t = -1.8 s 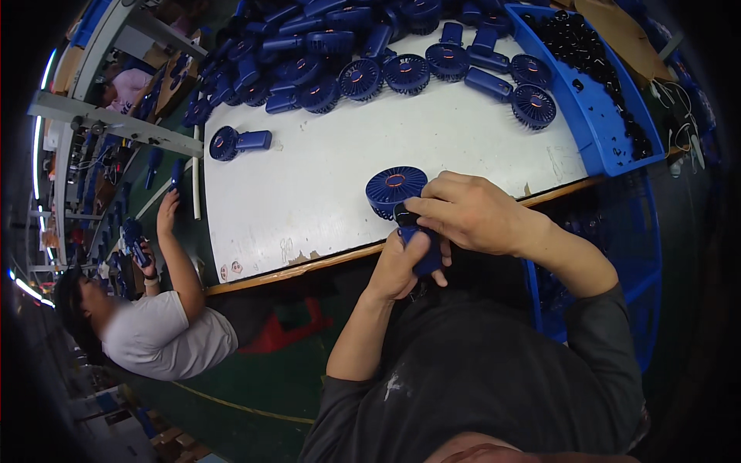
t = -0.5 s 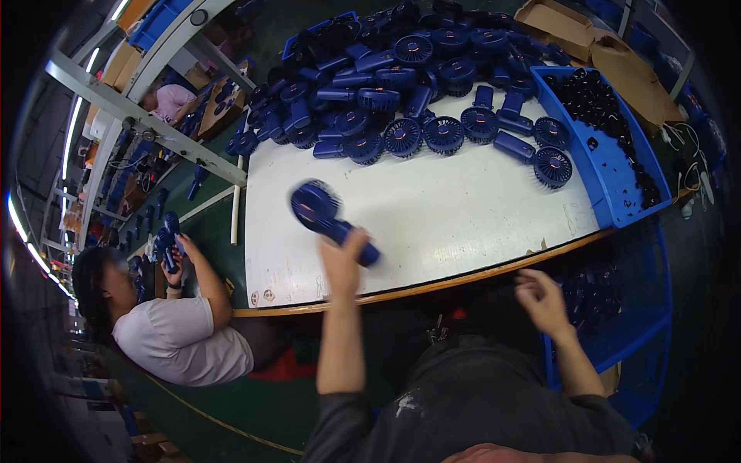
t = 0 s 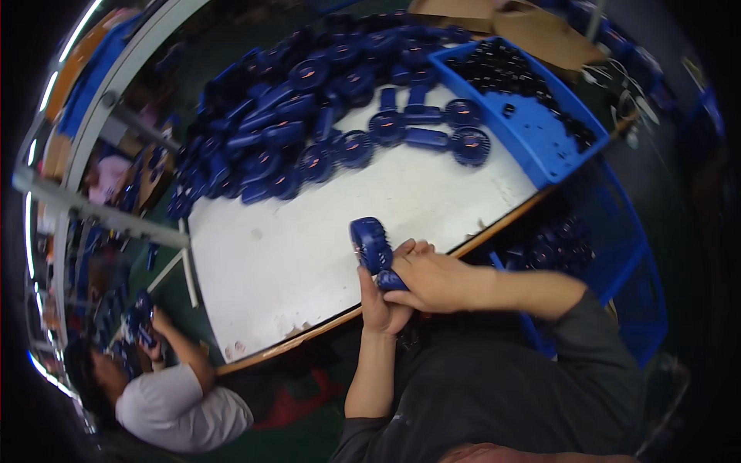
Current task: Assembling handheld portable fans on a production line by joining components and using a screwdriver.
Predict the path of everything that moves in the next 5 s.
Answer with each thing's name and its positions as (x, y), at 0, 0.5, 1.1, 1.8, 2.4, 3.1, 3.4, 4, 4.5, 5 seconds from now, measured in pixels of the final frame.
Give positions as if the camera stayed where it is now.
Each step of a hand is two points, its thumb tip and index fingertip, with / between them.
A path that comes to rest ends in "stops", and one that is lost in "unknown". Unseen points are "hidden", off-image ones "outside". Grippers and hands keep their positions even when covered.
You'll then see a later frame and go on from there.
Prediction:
blue handheld fan: (376, 255) (354, 267) (350, 260) (341, 272) (362, 267) (546, 256) (543, 251) hidden hidden hidden
blue handheld fan: (280, 134) (280, 134) (280, 134) (280, 134) (280, 134) (280, 134) (287, 114) (407, 282) (411, 281) (376, 252)
small black plastic clip: hidden hidden (402, 257) (378, 273) hidden hidden hidden hidden hidden hidden
left hand: (362, 261)/(409, 244) (399, 305)/(389, 251) (409, 270)/(394, 254) (386, 284)/(382, 270) (369, 277)/(389, 258) (310, 133)/(264, 116) (297, 139)/(252, 125) (370, 304)/(394, 246) (384, 261)/(419, 248) (420, 290)/(415, 270)
right hand: (397, 297)/(403, 270) (520, 109)/(515, 107) (410, 250)/(400, 245) (400, 285)/(391, 274) (394, 307)/(376, 273) (543, 278)/(558, 264) (540, 271)/(550, 256) (445, 241)/(427, 243) (426, 319)/(424, 295) (511, 102)/(505, 96)

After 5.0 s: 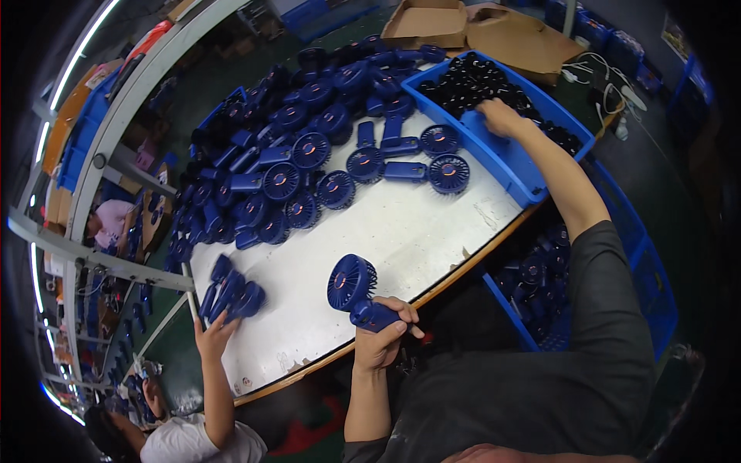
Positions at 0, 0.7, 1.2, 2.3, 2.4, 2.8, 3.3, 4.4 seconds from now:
blue handheld fan: (359, 294) (326, 305) (348, 301) hidden hidden hidden hidden hidden
blue handheld fan: hidden (253, 305) (253, 305) (354, 322) (381, 315) (381, 278) (344, 304) (358, 302)
left hand: (405, 325)/(399, 307) (388, 303)/(380, 288) (348, 301)/(380, 282) (353, 326)/(348, 307) (362, 311)/(364, 299) (409, 313)/(407, 285) (392, 328)/(385, 315) (363, 306)/(386, 290)
right hand: (489, 119)/(483, 113) (405, 306)/(393, 294) (387, 324)/(361, 297) (436, 333)/(431, 304) (405, 350)/(398, 319) (443, 218)/(441, 213) (531, 116)/(526, 112) (390, 333)/(367, 297)

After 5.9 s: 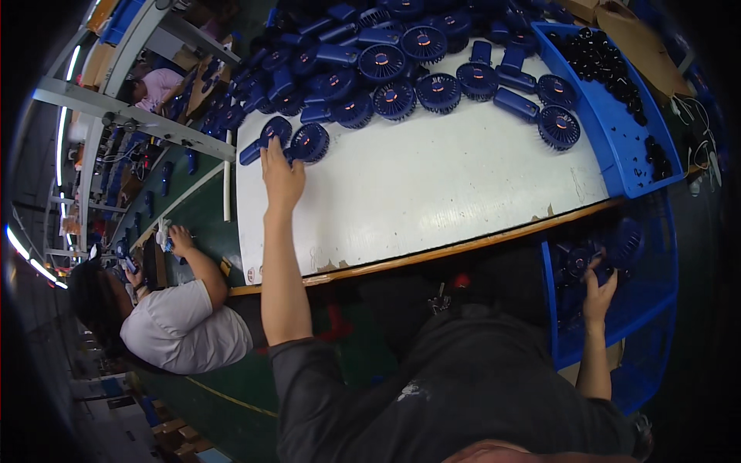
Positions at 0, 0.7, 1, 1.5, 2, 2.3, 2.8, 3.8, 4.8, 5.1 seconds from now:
blue handheld fan: (303, 147) (456, 232) (471, 212) (434, 204) (434, 215) (453, 210) (441, 221) (601, 245) hidden hidden
blue handheld fan: (270, 135) (270, 135) (270, 135) (270, 135) (270, 135) (270, 135) (270, 135) (269, 140) (458, 219) (446, 213)
small black plastic clip: hidden hidden hidden hidden (641, 124) (583, 140) (473, 232) hidden hidden hidden
left hand: (296, 159)/(277, 140) (440, 221)/(433, 201) (443, 198)/(496, 198) (453, 269)/(454, 241) (471, 251)/(468, 236) (494, 236)/(490, 217) (477, 253)/(479, 236) (262, 163)/(245, 141) (428, 208)/(480, 210) (473, 270)/(480, 240)
right hand: (589, 272)/(600, 252) (456, 285)/(462, 251) (471, 261)/(480, 231) (650, 143)/(649, 140) (644, 126)/(644, 115) (588, 153)/(585, 123) (487, 241)/(476, 225) (583, 270)/(596, 254) (454, 272)/(462, 244) (620, 121)/(619, 109)

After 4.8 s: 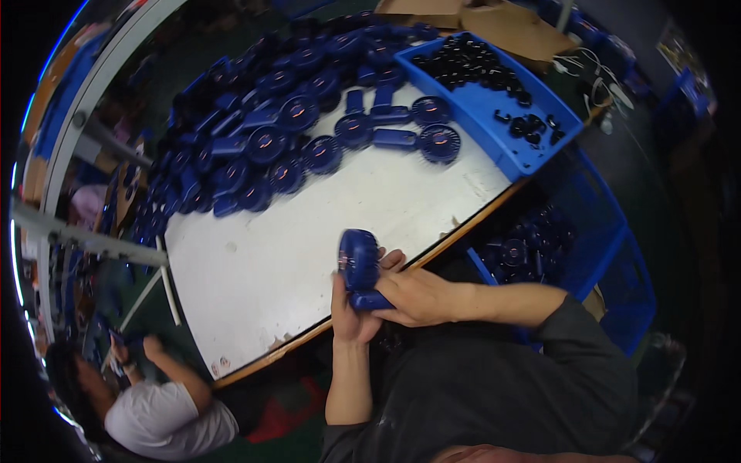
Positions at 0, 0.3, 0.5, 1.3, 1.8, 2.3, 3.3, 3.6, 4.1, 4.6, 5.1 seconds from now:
blue handheld fan: (360, 270) (346, 269) (344, 273) (352, 274) (411, 235) (530, 239) hidden hidden hidden hidden hidden
blue handheld fan: (257, 145) (257, 145) (257, 145) (257, 145) (257, 145) (267, 143) (368, 262) (344, 259) (341, 277) (337, 277) (329, 278)
small black plastic clip: hidden hidden (498, 109) (353, 275) hidden hidden hidden hidden hidden hidden hidden
small black plastic clip: hidden hidden hidden hidden hidden hidden hidden hidden (498, 116) (490, 101) (387, 280)
left hand: (331, 270)/(380, 252) (391, 308)/(387, 280) (390, 312)/(386, 296) (369, 285)/(394, 273) (435, 265)/(396, 220) (287, 150)/(246, 129) (356, 279)/(401, 246) (385, 310)/(374, 270) (397, 301)/(389, 282) (394, 292)/(386, 277) (389, 284)/(379, 272)
right hand: (377, 315)/(374, 289) (493, 110)/(490, 98) (501, 110)/(497, 98) (374, 278)/(353, 262) (420, 286)/(414, 249) (529, 258)/(539, 244) (395, 302)/(404, 282) (523, 123)/(513, 114) (513, 120)/(507, 114) (497, 109)/(495, 104) (397, 279)/(393, 275)

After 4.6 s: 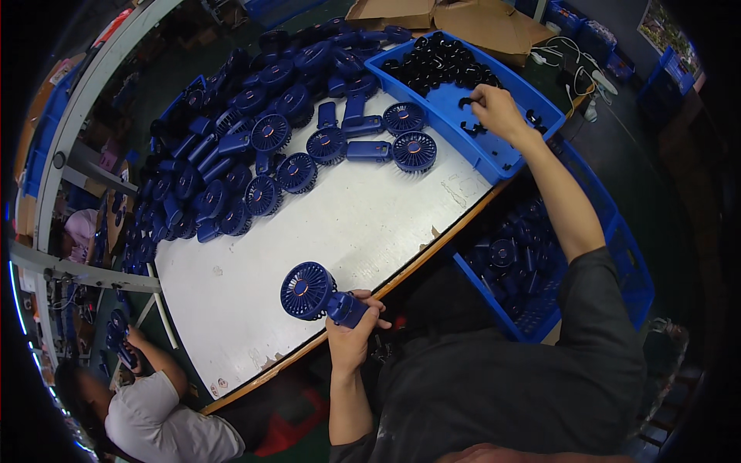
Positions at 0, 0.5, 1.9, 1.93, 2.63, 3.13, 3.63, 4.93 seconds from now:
blue handheld fan: (320, 296) (308, 298) (518, 234) (519, 235) hidden hidden hidden hidden
blue handheld fan: (262, 135) (262, 135) (262, 135) (262, 135) (373, 235) (363, 272) (323, 295) (333, 286)
small black plastic clip: (465, 102) (367, 297) hidden hidden hidden hidden hidden hidden
left hand: (377, 307)/(368, 293) (372, 300)/(361, 288) (274, 188)/(232, 174) (280, 176)/(236, 162) (325, 244)/(343, 214) (375, 306)/(398, 261) (382, 314)/(373, 294) (355, 295)/(364, 269)
right hand: (473, 110)/(471, 104) (377, 296)/(374, 292) (518, 253)/(529, 238) (519, 254)/(530, 239) (405, 266)/(402, 225) (403, 303)/(404, 286) (472, 116)/(464, 110) (368, 322)/(348, 284)

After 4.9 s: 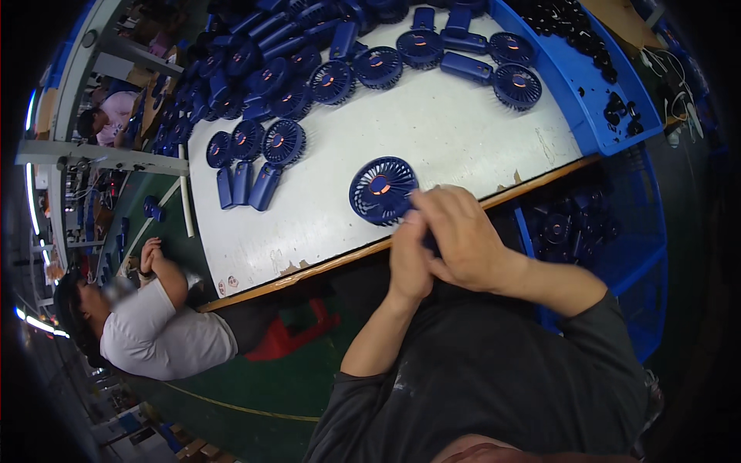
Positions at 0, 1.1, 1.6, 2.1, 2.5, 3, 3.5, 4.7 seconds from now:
blue handheld fan: (279, 154) (415, 211) (392, 191) (373, 195) (401, 207) (477, 182) (573, 219) hidden
blue handheld fan: (245, 152) (245, 152) (245, 152) (245, 152) (245, 152) (245, 152) (247, 149) (387, 213)
small black plastic clip: hidden hidden (574, 82) (436, 206) (401, 213) hidden hidden hidden
left hand: (422, 216)/(437, 191) (397, 199)/(413, 188) (436, 250)/(437, 218) (432, 210)/(425, 188) (419, 233)/(443, 220) (466, 214)/(423, 156) (258, 166)/(229, 157) (426, 269)/(426, 242)
right hand: (423, 252)/(417, 201) (432, 267)/(437, 238) (577, 86)/(573, 71) (450, 217)/(437, 196) (423, 220)/(405, 197) (462, 249)/(461, 206) (567, 236)/(577, 227) (608, 111)/(607, 103)

